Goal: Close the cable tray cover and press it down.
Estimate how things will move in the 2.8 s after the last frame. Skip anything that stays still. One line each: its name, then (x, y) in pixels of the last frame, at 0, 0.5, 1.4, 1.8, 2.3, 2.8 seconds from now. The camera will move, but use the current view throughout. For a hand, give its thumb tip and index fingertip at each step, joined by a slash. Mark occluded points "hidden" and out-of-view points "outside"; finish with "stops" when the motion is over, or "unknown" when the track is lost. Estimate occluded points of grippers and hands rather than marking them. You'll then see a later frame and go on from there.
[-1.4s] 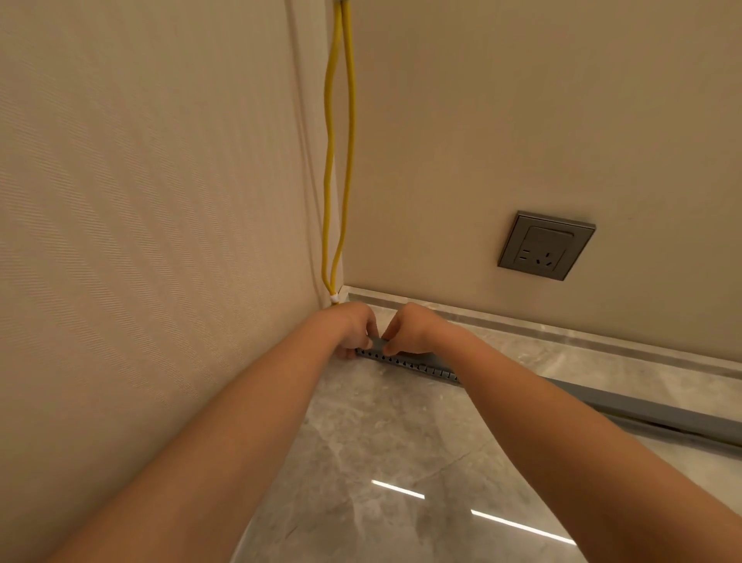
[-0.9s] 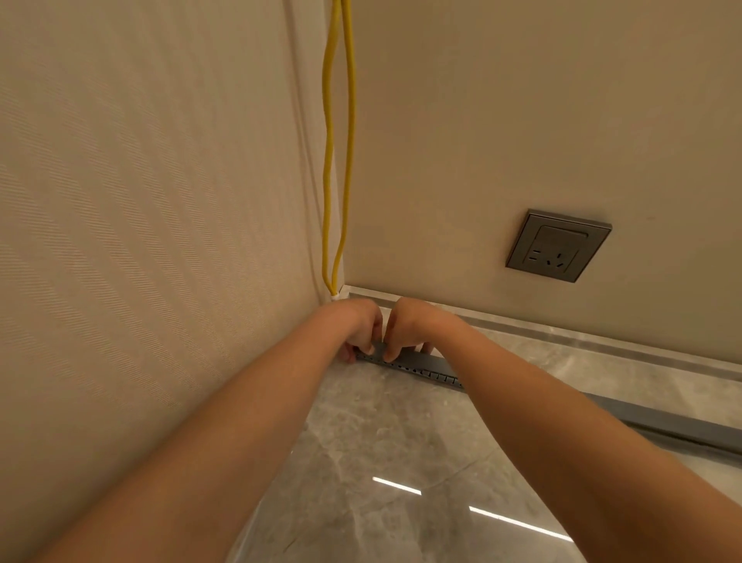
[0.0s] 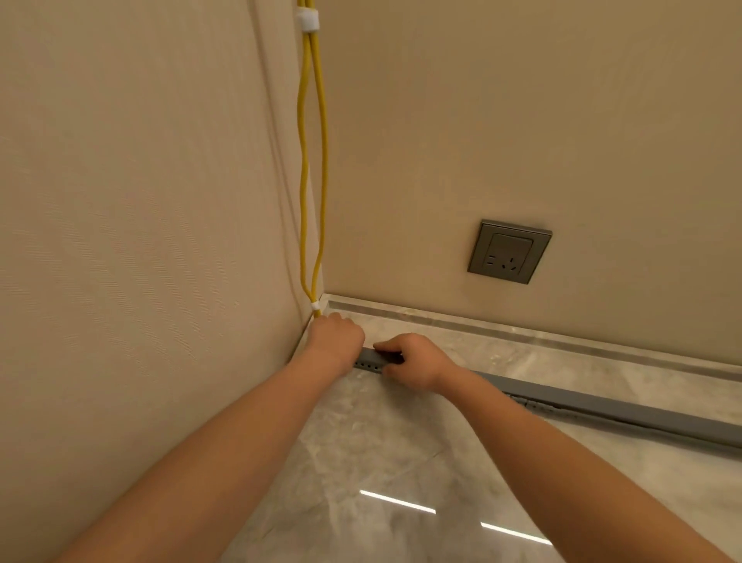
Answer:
long gray cable tray with cover: (626, 413) (618, 412) (614, 402) (661, 411) (662, 388) (654, 365)
left hand: (344, 344)/(350, 342) (411, 369)/(408, 350) (532, 394)/(542, 361) (594, 407)/(591, 381) (585, 382)/(585, 362) (576, 358)/(579, 337)
right hand: (387, 369)/(373, 351) (421, 373)/(430, 370) (604, 420)/(594, 379) outside/(706, 402) outside/(709, 387) (733, 381)/(702, 367)

